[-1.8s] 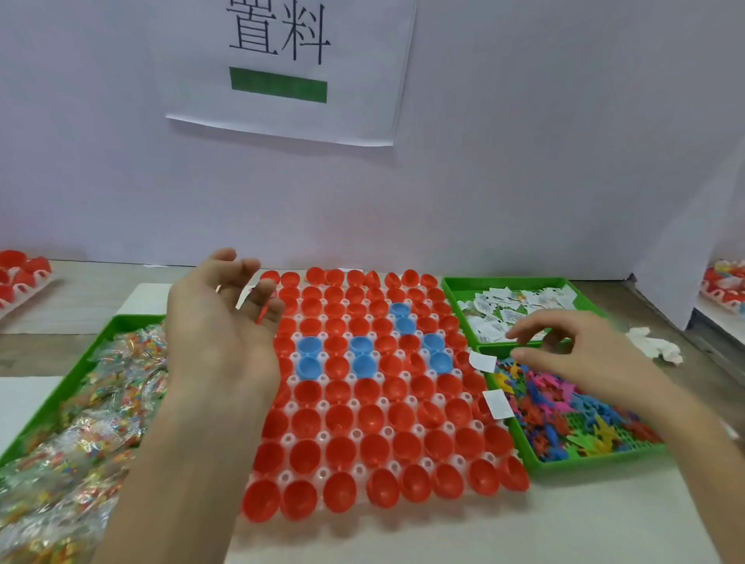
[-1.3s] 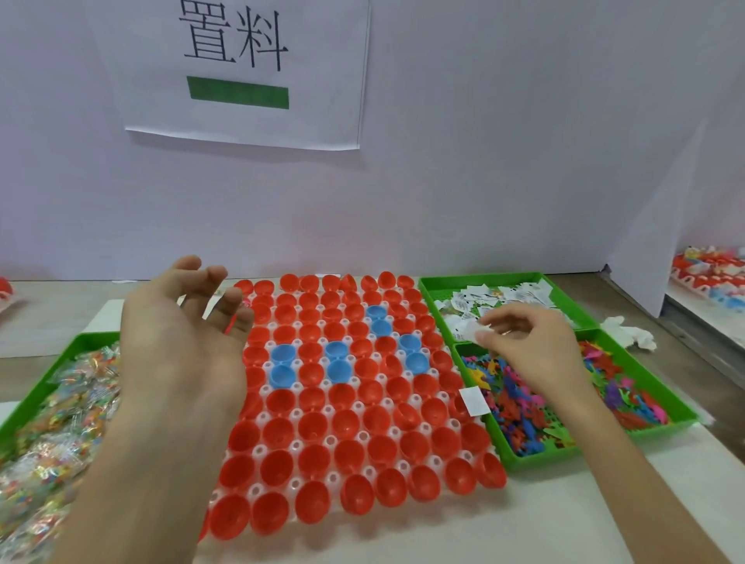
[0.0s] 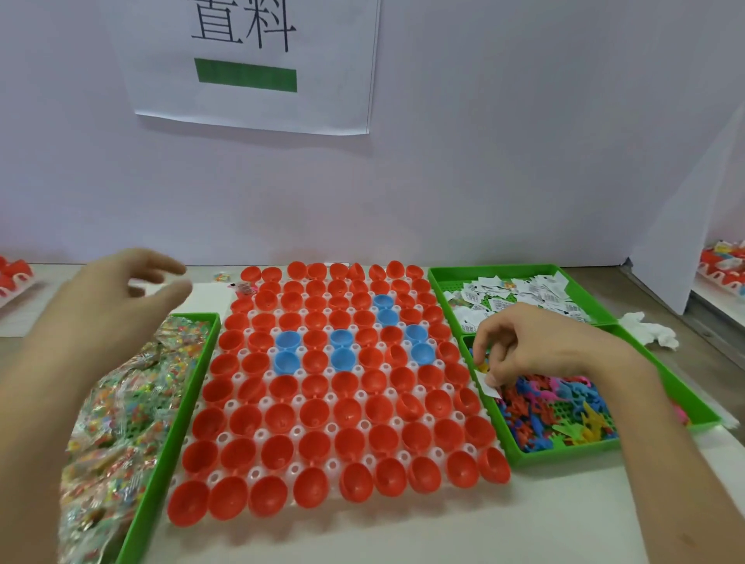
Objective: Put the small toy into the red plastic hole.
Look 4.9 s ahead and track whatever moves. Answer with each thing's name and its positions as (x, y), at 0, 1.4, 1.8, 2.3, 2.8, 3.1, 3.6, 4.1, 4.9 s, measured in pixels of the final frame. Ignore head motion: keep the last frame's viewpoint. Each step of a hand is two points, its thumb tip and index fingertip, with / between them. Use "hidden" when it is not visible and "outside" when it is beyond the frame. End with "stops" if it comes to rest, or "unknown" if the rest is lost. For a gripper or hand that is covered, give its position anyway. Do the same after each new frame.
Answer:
small white paper packet: (488, 384) (478, 311) (452, 302) (437, 306) (416, 293) (417, 292) (421, 302) (410, 301) (400, 302)
small yellow plastic toy: hidden hidden hidden hidden hidden hidden (491, 376) (491, 371) (505, 313)
clear packet of colorful candy: hidden (146, 295) (213, 279) (194, 266) hidden hidden hidden hidden hidden
left hand: (198, 273)/(194, 273) (137, 273)/(142, 279) (217, 268)/(204, 261) (198, 248)/(196, 252) (412, 294)/(404, 289) (399, 280)/(411, 283) (404, 299)/(409, 302) (398, 294)/(402, 299) (387, 291)/(391, 301)
right hand: (488, 384)/(478, 369) (479, 310)/(491, 310) (450, 292)/(433, 276) (432, 302)/(433, 294) (408, 290)/(421, 278) (412, 290)/(413, 274) (473, 327)/(479, 335) (507, 373)/(490, 364) (492, 324)/(491, 320)

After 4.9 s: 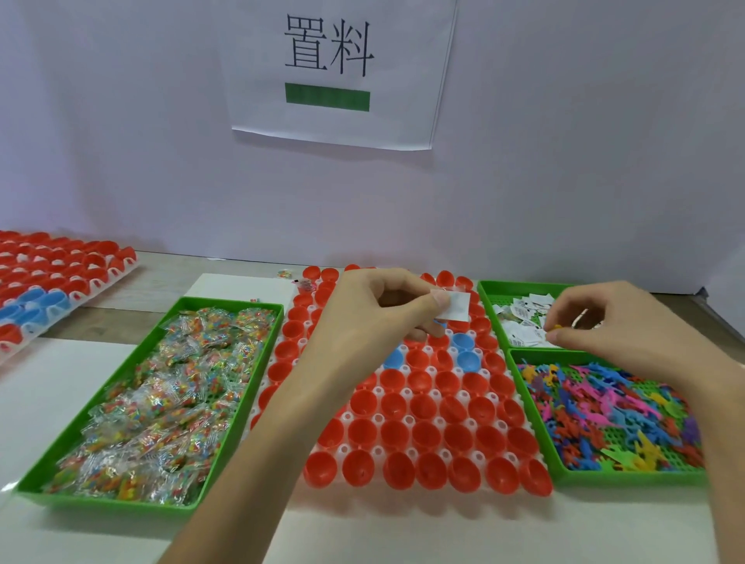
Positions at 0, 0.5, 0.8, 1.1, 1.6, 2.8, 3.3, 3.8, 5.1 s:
small white paper packet: (454, 306) (457, 310) (456, 303) (461, 292) (438, 287) hidden hidden hidden hidden
small yellow plastic toy: (556, 328) (498, 306) (460, 294) (463, 285) (441, 283) (324, 285) hidden hidden (321, 298)
left hand: (443, 295)/(446, 305) (446, 298)/(450, 307) (454, 290)/(463, 299) (453, 272)/(474, 289) (437, 293)/(442, 285) unknown
right hand: (542, 338)/(542, 334) (516, 314)/(512, 295) (473, 298)/(476, 281) (481, 290)/(476, 264) (452, 285)/(447, 279) (329, 283)/(326, 283) (323, 279)/(334, 284) (373, 228)/(367, 241) (535, 344)/(521, 337)

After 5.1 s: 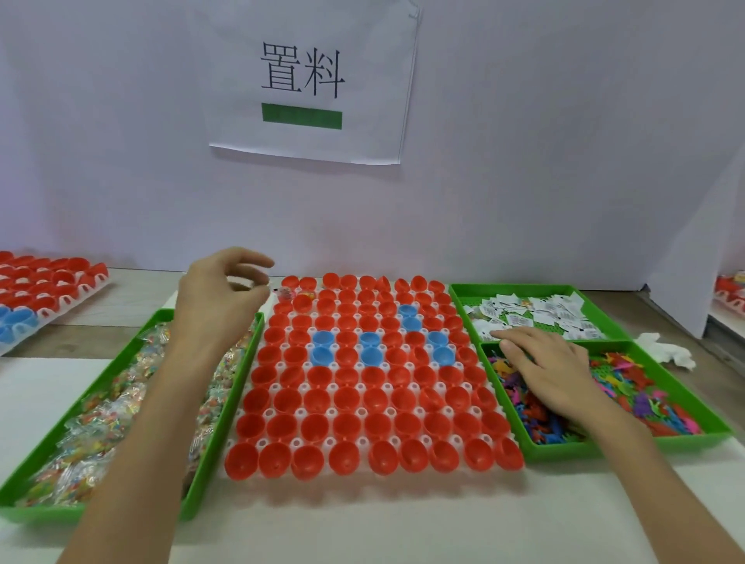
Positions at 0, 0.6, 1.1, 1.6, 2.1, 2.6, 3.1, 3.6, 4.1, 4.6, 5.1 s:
clear packet of colorful candy: hidden (345, 271) (390, 287) (413, 289) (409, 292) (403, 284) hidden hidden hidden hidden hidden
small white printed packet: hidden hidden (500, 305) (483, 259) (500, 256) (420, 290) (421, 284) (420, 292) (412, 291) (421, 297) (425, 298)
small dark blue plastic toy: hidden hidden hidden hidden hidden hidden hidden hidden hidden (531, 359) (498, 317)
left hand: (262, 289)/(274, 264) (354, 247)/(351, 230) (375, 275)/(380, 261) (395, 284)/(414, 270) (397, 274)/(409, 270) (394, 275)/(400, 270) (439, 288)/(435, 269) (421, 294)/(426, 265) (414, 293)/(417, 270) (419, 300)/(424, 276) (425, 299)/(427, 273)
right hand: (502, 336)/(490, 332) (494, 319)/(497, 339) (499, 303)/(500, 296) (489, 260)/(487, 255) (498, 262)/(499, 258) (424, 296)/(427, 302) (418, 293)/(429, 305) (501, 371)/(495, 358) (528, 399)/(513, 372) (536, 363)/(525, 351) (501, 325)/(498, 305)

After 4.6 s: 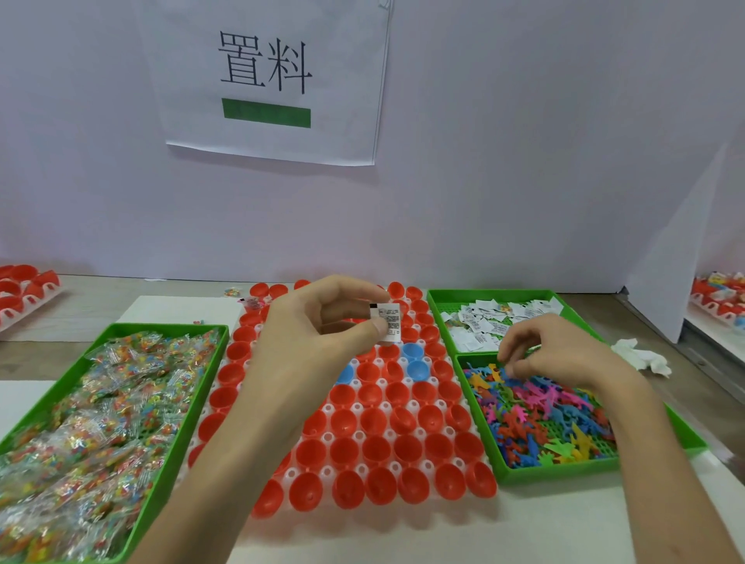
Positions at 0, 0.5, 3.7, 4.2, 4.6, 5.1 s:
small white printed packet: (387, 321) (390, 322) (299, 300) hidden hidden hidden
small dark blue plastic toy: (509, 374) (471, 338) (302, 304) (298, 304) stops
right hand: (514, 378)/(502, 366) (474, 347)/(471, 326) (303, 293)/(307, 302) unknown

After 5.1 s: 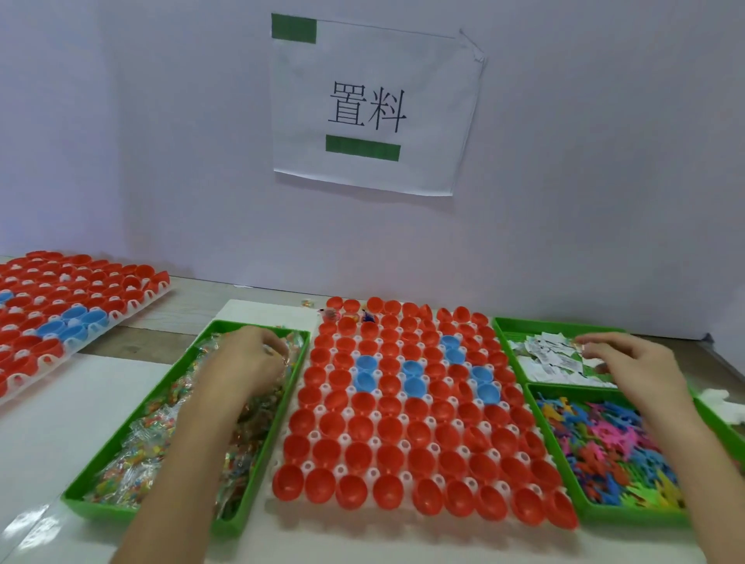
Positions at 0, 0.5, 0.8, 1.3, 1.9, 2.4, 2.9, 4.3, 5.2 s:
clear packet of colorful candy: hidden (264, 352) (290, 339) (342, 315) (364, 315) (365, 316) (382, 317) hidden hidden
small white printed packet: hidden hidden hidden hidden (574, 351) (580, 334) (568, 326) (462, 324) (464, 327)
left hand: (283, 366)/(292, 354) (262, 369)/(270, 349) (300, 330)/(304, 315) (337, 316)/(345, 303) (371, 324)/(375, 307) (374, 324)/(380, 309) (392, 323)/(394, 305) (456, 320)/(448, 306) (455, 321)/(468, 309)
right hand: (584, 345)/(571, 339) (540, 363)/(533, 377) (543, 355)/(530, 346) (556, 354)/(545, 343) (564, 348)/(579, 351) (581, 330)/(573, 340) (564, 329)/(570, 314) (563, 364)/(573, 377) (567, 409)/(568, 411)

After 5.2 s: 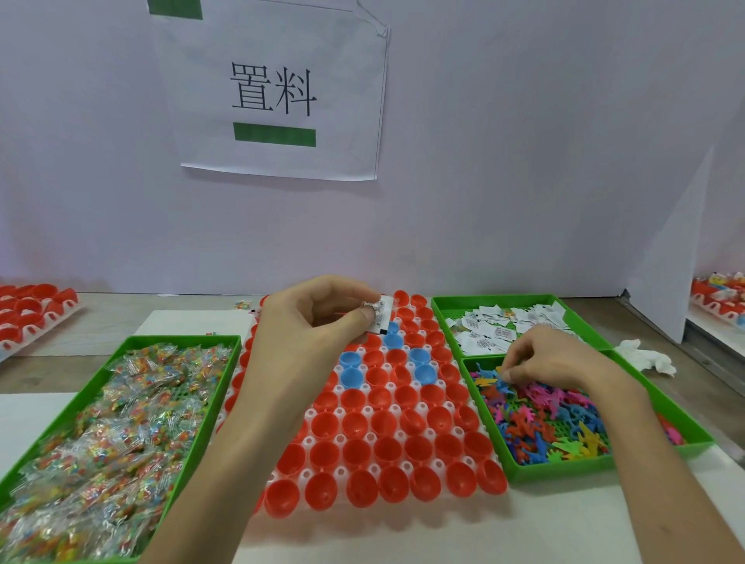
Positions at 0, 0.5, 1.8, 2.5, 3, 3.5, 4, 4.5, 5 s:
small white printed packet: (380, 314) (385, 318) (397, 293) (381, 330) (380, 291) hidden hidden hidden hidden
small light blue plastic toy: (494, 374) (482, 325) (389, 285) (383, 319) (364, 295) (312, 309) (319, 316) stops
left hand: (371, 309)/(380, 296) (376, 314)/(386, 303) (386, 293)/(386, 276) (379, 319)/(375, 297) (110, 241)/(118, 242) (191, 383)/(185, 370) (188, 369)/(179, 363) (181, 366)/(174, 370) (178, 354)/(174, 360)
right hand: (501, 379)/(501, 381) (487, 330)/(472, 312) (383, 302)/(390, 276) (381, 332)/(382, 315) (370, 298)/(380, 288) (321, 315)/(322, 307) (326, 311)/(324, 311) (323, 308)/(324, 303) (495, 326)/(491, 322)

